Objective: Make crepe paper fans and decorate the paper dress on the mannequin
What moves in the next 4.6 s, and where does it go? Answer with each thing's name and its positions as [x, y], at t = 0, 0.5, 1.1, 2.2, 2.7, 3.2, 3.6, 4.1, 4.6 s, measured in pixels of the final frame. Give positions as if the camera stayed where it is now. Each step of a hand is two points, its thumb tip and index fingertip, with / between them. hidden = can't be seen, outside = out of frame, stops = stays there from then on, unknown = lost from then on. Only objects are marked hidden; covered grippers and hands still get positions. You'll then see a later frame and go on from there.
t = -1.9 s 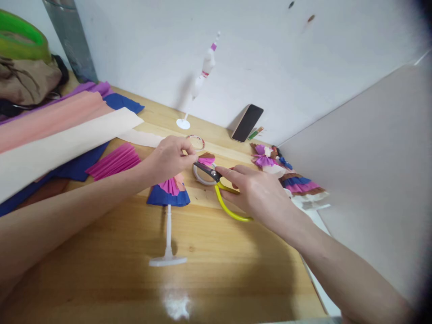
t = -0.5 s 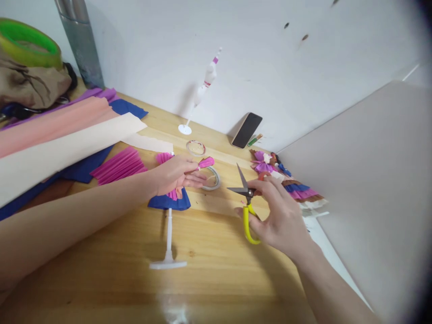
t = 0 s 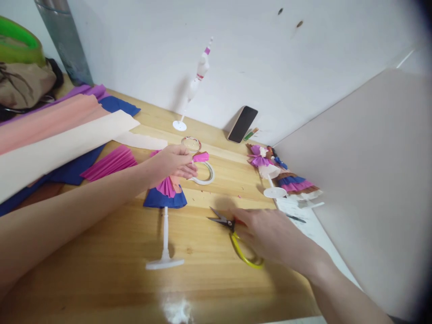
thin white tape roll: [203, 173] [205, 164] [204, 166] [209, 168] [226, 156] [212, 174] [210, 179] stops
pink and brown crepe paper fan: [200, 157] [178, 136] [181, 139] [190, 162] [182, 134] [192, 130] [204, 151] [203, 156] [199, 152]
left hand: [197, 159]/[194, 162] [174, 144]/[180, 141] [177, 145]/[180, 146] [189, 164]/[198, 168] [179, 138]/[185, 145] [187, 131]/[190, 140] [195, 151]/[187, 156] [194, 154]/[188, 161] [190, 150]/[190, 156]
right hand: [243, 224]/[230, 218] [207, 176]/[205, 179] [210, 184]/[202, 181] [225, 173]/[215, 170] [236, 169]/[232, 172] [219, 178]/[214, 177] [215, 163]/[212, 150] [200, 157]/[195, 150] [200, 153]/[201, 152]

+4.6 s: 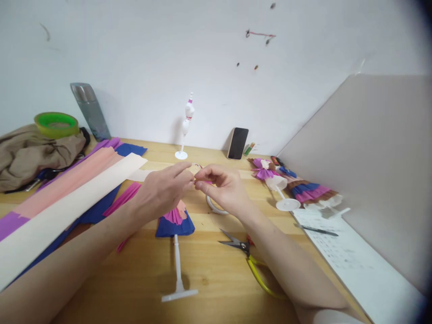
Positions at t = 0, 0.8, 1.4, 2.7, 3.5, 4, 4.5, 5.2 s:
pink and brown crepe paper fan: [196, 181] [189, 175] [191, 179] [182, 208] [169, 233] [165, 219] [168, 221] [164, 220]
left hand: [187, 181]/[190, 185] [187, 162]/[192, 174] [193, 179]/[190, 173] [175, 196]/[185, 213] [175, 236]/[174, 243] [167, 222]/[165, 231] [172, 228]/[170, 228] [162, 218]/[162, 223]
right hand: [196, 182]/[197, 181] [205, 178]/[201, 172] [198, 182]/[193, 170] [191, 203]/[184, 210] [172, 230]/[161, 212] [178, 210]/[172, 214] [176, 211]/[176, 214] [177, 213]/[179, 224]

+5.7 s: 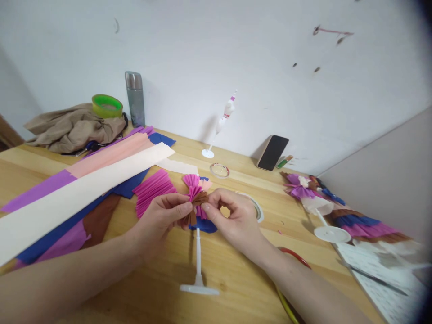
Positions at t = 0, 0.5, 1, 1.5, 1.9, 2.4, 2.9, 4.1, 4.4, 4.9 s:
pink and brown crepe paper fan: [198, 202] [198, 203] [200, 209] [206, 229] [206, 229] [204, 216] [204, 215] [205, 204] [197, 212] [203, 217]
left hand: [200, 205]/[195, 211] [201, 210]/[199, 214] [202, 214]/[197, 219] [198, 234]/[198, 245] [198, 238]/[195, 251] [205, 222]/[201, 230] [207, 225]/[206, 232] [202, 213]/[206, 212] [195, 195]/[194, 214] [206, 230]/[203, 227]
right hand: [205, 203]/[212, 217] [206, 207]/[210, 210] [209, 201]/[210, 211] [205, 215]/[213, 225] [203, 225]/[210, 235] [204, 215]/[217, 224] [202, 213]/[205, 212] [206, 211]/[213, 212] [203, 219]/[211, 223] [206, 224]/[212, 227]

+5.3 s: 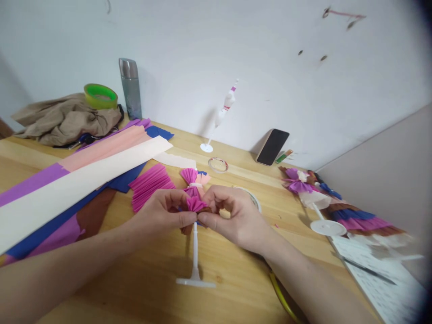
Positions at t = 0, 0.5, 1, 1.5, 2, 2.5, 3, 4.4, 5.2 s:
pink and brown crepe paper fan: [196, 209] [193, 218] [187, 201] [187, 202] [187, 202] [189, 204] [191, 205] [193, 200] [188, 202]
left hand: [206, 222]/[194, 216] [205, 231]/[197, 234] [197, 199]/[193, 205] [199, 198]/[194, 200] [197, 200]/[194, 204] [199, 203]/[197, 201] [198, 204]/[197, 207] [193, 193]/[196, 213] [200, 201]/[195, 212]
right hand: [198, 213]/[210, 219] [199, 219]/[209, 220] [199, 214]/[206, 226] [200, 212]/[211, 221] [194, 215]/[203, 207] [205, 205]/[212, 221] [204, 204]/[210, 218] [208, 202]/[212, 213] [201, 208]/[199, 206]

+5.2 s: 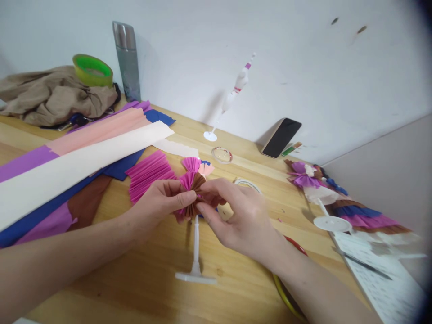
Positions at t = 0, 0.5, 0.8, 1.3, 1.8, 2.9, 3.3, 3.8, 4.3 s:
pink and brown crepe paper fan: [190, 193] [193, 195] [193, 197] [193, 196] [192, 198] [194, 186] [196, 191] [195, 191] [195, 205]
left hand: [204, 194]/[197, 205] [203, 196]/[198, 209] [203, 198]/[199, 210] [202, 195]/[198, 207] [202, 200]/[194, 214] [199, 186]/[189, 199] [204, 202]/[198, 198] [207, 198]/[200, 196] [204, 217]/[203, 219]
right hand: [205, 201]/[202, 199] [211, 197]/[209, 202] [212, 199]/[211, 207] [206, 209]/[208, 211] [204, 207]/[206, 212] [205, 196]/[209, 211] [207, 196]/[202, 191] [206, 195]/[210, 200] [199, 205]/[198, 205]

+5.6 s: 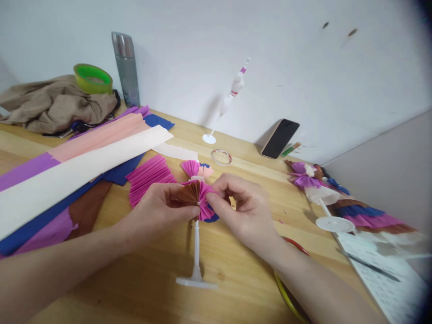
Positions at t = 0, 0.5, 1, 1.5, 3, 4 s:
pink and brown crepe paper fan: [198, 198] [196, 201] [193, 198] [191, 197] [190, 199] [191, 201]
left hand: [206, 212]/[209, 205] [203, 208]/[199, 208] [200, 194]/[197, 198] [199, 191]/[193, 200] [197, 191]/[192, 202] [202, 198]/[197, 206]
right hand: [209, 193]/[213, 206] [203, 200]/[208, 213] [202, 199]/[211, 211] [201, 202]/[198, 186] [203, 202]/[202, 207] [204, 197]/[202, 187]

